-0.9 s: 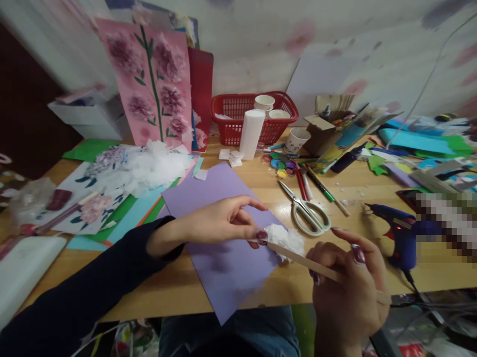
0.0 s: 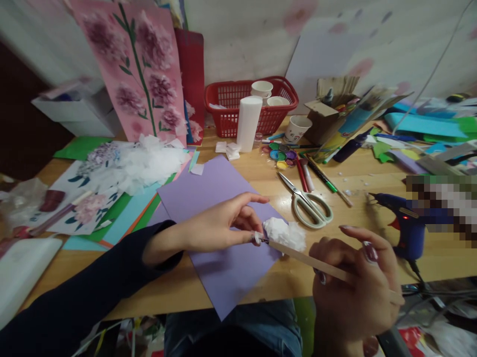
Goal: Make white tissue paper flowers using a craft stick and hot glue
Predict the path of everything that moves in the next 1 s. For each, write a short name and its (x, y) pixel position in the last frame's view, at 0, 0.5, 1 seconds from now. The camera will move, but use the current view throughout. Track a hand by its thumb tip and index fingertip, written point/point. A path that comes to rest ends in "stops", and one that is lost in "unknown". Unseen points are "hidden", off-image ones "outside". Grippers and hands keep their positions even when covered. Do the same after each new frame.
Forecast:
wooden craft stick: (331, 271) (334, 270) (368, 259)
small white tissue square: (259, 238) (260, 233) (287, 222)
left hand: (260, 241)/(270, 205) (262, 233)/(266, 203) (285, 220)/(279, 188)
right hand: (356, 244)/(347, 233) (363, 247)/(357, 236) (390, 235)/(376, 226)

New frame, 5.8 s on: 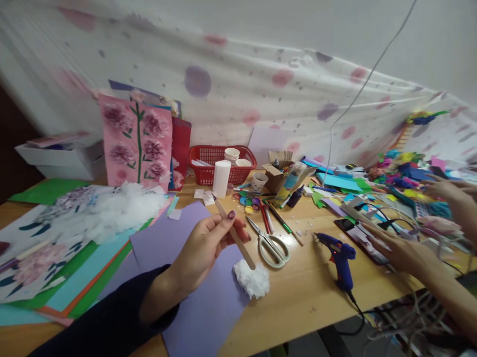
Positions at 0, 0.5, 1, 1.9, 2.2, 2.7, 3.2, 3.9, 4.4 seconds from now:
wooden craft stick: (234, 234) (235, 236) (257, 256) (290, 251) (288, 263) (277, 272) (277, 288) stops
small white tissue square: (175, 214) (175, 214) (175, 214) (175, 214) (178, 213) (220, 232) (244, 258) stops
left hand: (241, 215)/(241, 228) (242, 218)/(242, 229) (251, 229)/(264, 238) unknown

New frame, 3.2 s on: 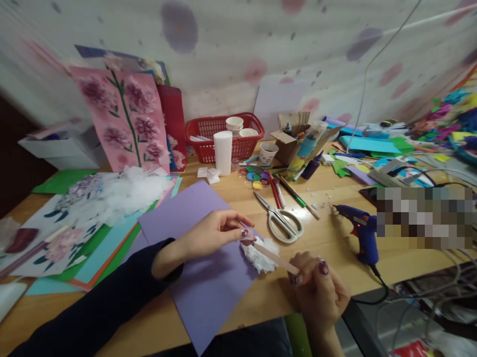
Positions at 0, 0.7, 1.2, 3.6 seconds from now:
wooden craft stick: (287, 266) (290, 263) (289, 262) (306, 254)
small white tissue square: (248, 236) (249, 237) (250, 239) (269, 240)
left hand: (248, 232)/(252, 227) (248, 236)/(254, 225) (253, 239)/(260, 240) (257, 245)/(271, 235)
right hand: (318, 263)/(301, 288) (321, 258)/(306, 285) (319, 259)/(301, 284) (322, 242)/(324, 281)

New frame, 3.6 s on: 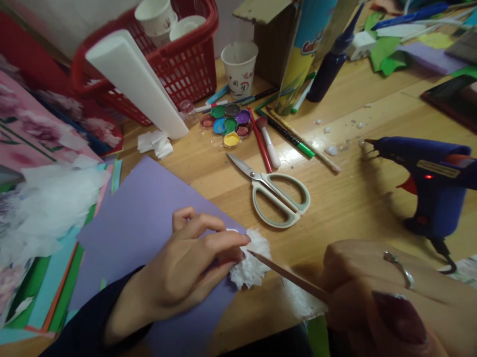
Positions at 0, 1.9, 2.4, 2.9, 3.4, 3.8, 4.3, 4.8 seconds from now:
wooden craft stick: (309, 288) hidden hidden outside (255, 346) (274, 326) (275, 339) (285, 348)
small white tissue square: hidden hidden (70, 173) (96, 214) (175, 273) (177, 273) (188, 283) (194, 272)

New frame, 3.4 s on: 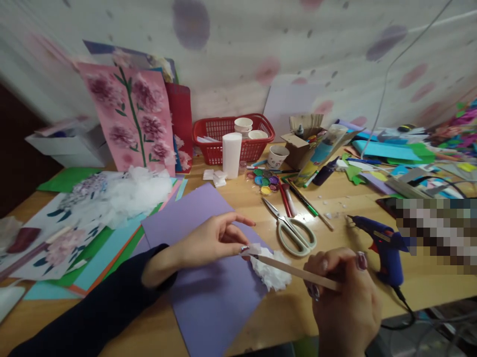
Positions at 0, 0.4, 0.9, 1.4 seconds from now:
wooden craft stick: (306, 276) (311, 275) (312, 282) (318, 280)
small white tissue square: (247, 251) (250, 250) (252, 261) (254, 256)
left hand: (255, 252)/(253, 229) (253, 252)/(253, 227) (253, 263)/(258, 233) (256, 255)/(256, 231)
right hand: (356, 250)/(325, 271) (368, 256)/(337, 273) (356, 257)/(333, 274) (380, 264)/(337, 275)

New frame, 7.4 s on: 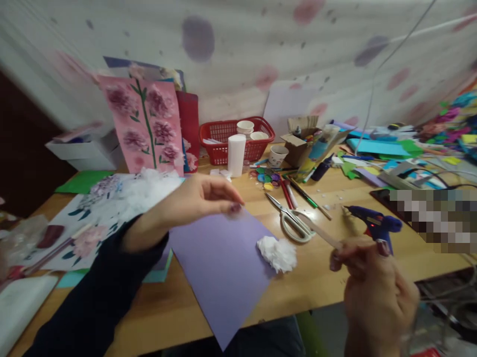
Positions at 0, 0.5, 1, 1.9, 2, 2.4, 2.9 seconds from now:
wooden craft stick: hidden (327, 266) (332, 265) (336, 269) (338, 269) (339, 269) (345, 267)
small white tissue square: (236, 212) (273, 242) (269, 244) (273, 253) (274, 253) (274, 247) (274, 242)
left hand: (234, 204)/(234, 200) (275, 242)/(275, 234) (274, 237)/(274, 226) (272, 249)/(275, 223) (272, 250)/(274, 222) (276, 242)/(276, 222) (272, 239)/(268, 215)

